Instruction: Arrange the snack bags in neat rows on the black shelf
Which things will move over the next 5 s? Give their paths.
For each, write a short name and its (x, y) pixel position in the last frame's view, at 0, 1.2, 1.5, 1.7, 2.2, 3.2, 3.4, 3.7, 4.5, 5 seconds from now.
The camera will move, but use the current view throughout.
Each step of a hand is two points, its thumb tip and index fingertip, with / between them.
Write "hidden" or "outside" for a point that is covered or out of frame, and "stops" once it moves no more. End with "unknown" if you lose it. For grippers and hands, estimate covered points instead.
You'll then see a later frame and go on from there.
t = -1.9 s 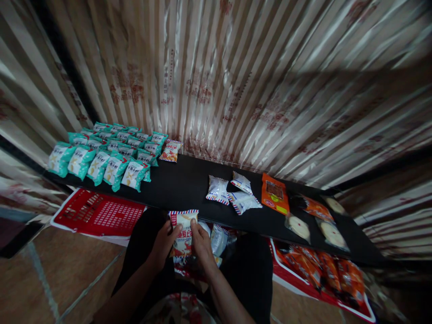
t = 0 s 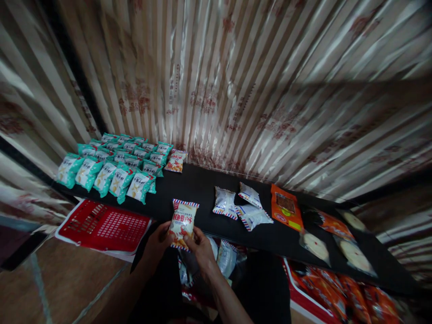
white and orange snack bag with striped edges: (183, 224) (178, 184) (178, 177) (179, 173) (175, 168) (174, 167) (175, 167) (175, 165) (174, 167) (172, 171)
left hand: (175, 234)/(174, 223) (168, 194)/(170, 186) (170, 190)/(173, 181) (171, 188)/(174, 178) (171, 184)/(173, 175) (170, 184)/(173, 176) (170, 185)/(173, 176) (171, 185)/(174, 175) (169, 185)/(172, 176) (171, 186)/(175, 178)
right hand: (184, 235)/(186, 225) (178, 190)/(178, 191) (179, 182)/(179, 183) (180, 177)/(180, 177) (177, 173)/(177, 174) (177, 173)/(177, 174) (178, 173)/(177, 174) (180, 172)/(179, 172) (176, 174)/(177, 174) (183, 187)/(182, 182)

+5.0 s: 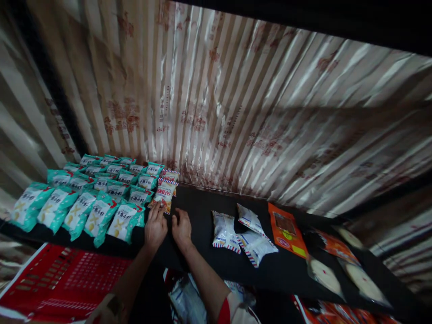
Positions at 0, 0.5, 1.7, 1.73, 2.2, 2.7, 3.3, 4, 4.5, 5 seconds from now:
white and orange snack bag with striped edges: (225, 230) (229, 233) (207, 255) (207, 256) (207, 256) (206, 270) (204, 283) (202, 294) (204, 297) (202, 304)
left hand: (162, 217)/(167, 206) (188, 231)/(195, 223) (204, 281)/(204, 271) (204, 281)/(203, 271) (210, 280)/(201, 271) (207, 283)/(200, 278) (207, 302)/(196, 288) (191, 312)/(186, 291) outside/(203, 313) outside/(204, 323)
right hand: (176, 217)/(175, 209) (216, 233)/(213, 222) (225, 273)/(218, 258) (225, 273)/(219, 259) (226, 278)/(224, 265) (223, 290)/(222, 279) (219, 291)/(214, 286) (212, 305)/(213, 306) (208, 309)/(212, 315) (205, 311)/(210, 317)

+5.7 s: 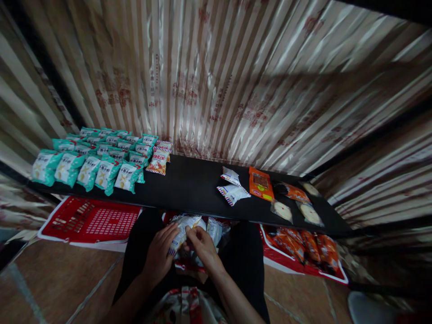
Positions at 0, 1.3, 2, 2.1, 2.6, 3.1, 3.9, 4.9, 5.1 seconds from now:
white and orange snack bag with striped edges: (182, 234) (182, 238) (186, 232) (186, 232) (186, 227) (187, 229) (185, 227) (179, 220) (179, 216)
left hand: (172, 246)/(181, 231) (183, 228)/(181, 234) (188, 217)/(186, 221) (187, 216)/(186, 219) (185, 215)/(185, 218) (184, 221)/(185, 222) (181, 222)/(182, 224) unknown
right hand: (187, 226)/(190, 237) (182, 236)/(182, 224) (190, 221)/(190, 225) (191, 220)/(191, 224) (193, 217)/(191, 222) (194, 217)/(191, 224) (195, 216)/(189, 221) (187, 218)/(184, 222) (186, 215)/(183, 219)

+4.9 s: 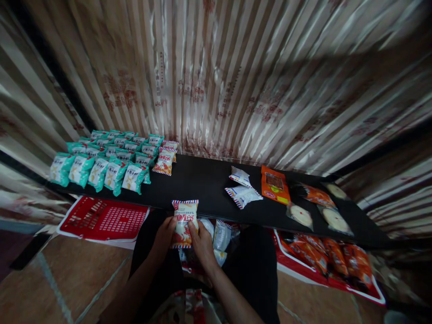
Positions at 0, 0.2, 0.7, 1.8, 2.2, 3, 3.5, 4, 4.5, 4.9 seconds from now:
white and orange snack bag with striped edges: (184, 223) (184, 220) (175, 211) (167, 186) (165, 181) (160, 175) stops
right hand: (192, 222)/(189, 225) (191, 218)/(188, 222) (180, 212)/(179, 215) (167, 189)/(169, 192) (165, 184)/(167, 187) (162, 178)/(164, 180) (163, 178)/(165, 179) (163, 178)/(166, 179) (163, 182)/(167, 177) (167, 188)/(170, 181)

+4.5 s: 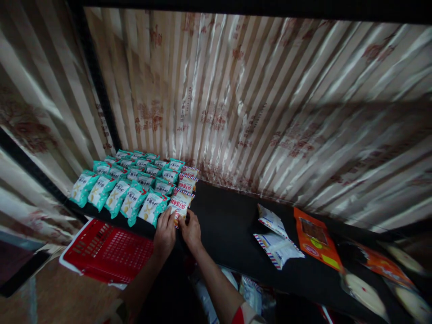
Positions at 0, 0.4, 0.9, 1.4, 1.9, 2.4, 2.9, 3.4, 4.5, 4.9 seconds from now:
white snack bag with striped edges: hidden hidden hidden hidden hidden (209, 290) (208, 298) (208, 302) (208, 307) (211, 313)
left hand: (174, 223)/(176, 213) (180, 234)/(184, 223) (199, 255)/(201, 239) (215, 276)/(216, 258) (228, 303)/(232, 284) (211, 306)/(211, 284) (202, 297)/(200, 276) (202, 298)/(200, 278) (203, 310)/(196, 286) outside/(197, 293)
right hand: (181, 217)/(185, 211) (186, 225)/(189, 215) (202, 241)/(196, 232) (216, 261)/(208, 250) (234, 289)/(223, 274) (225, 307)/(220, 293) (218, 300)/(215, 288) (219, 303)/(217, 296) (219, 294)/(216, 297) (214, 293)/(211, 293)

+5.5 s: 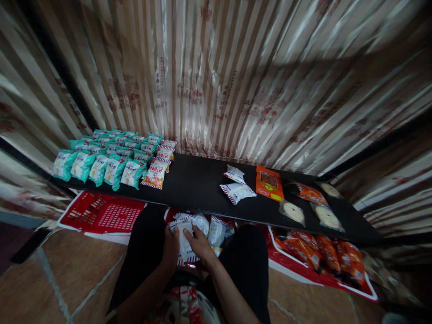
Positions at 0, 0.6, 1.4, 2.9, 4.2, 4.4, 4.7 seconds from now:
left hand: (174, 227)/(169, 225) (171, 230)/(170, 226) (178, 228)/(182, 226) (184, 233)/(187, 227) (195, 230)/(198, 230) (197, 228)/(197, 231) (197, 220)/(197, 228)
right hand: (185, 229)/(188, 227) (191, 229)/(186, 229) (194, 227)/(191, 229) (192, 221)/(195, 225) (197, 219)/(190, 217) (200, 220)/(190, 219) (195, 225)/(188, 220)

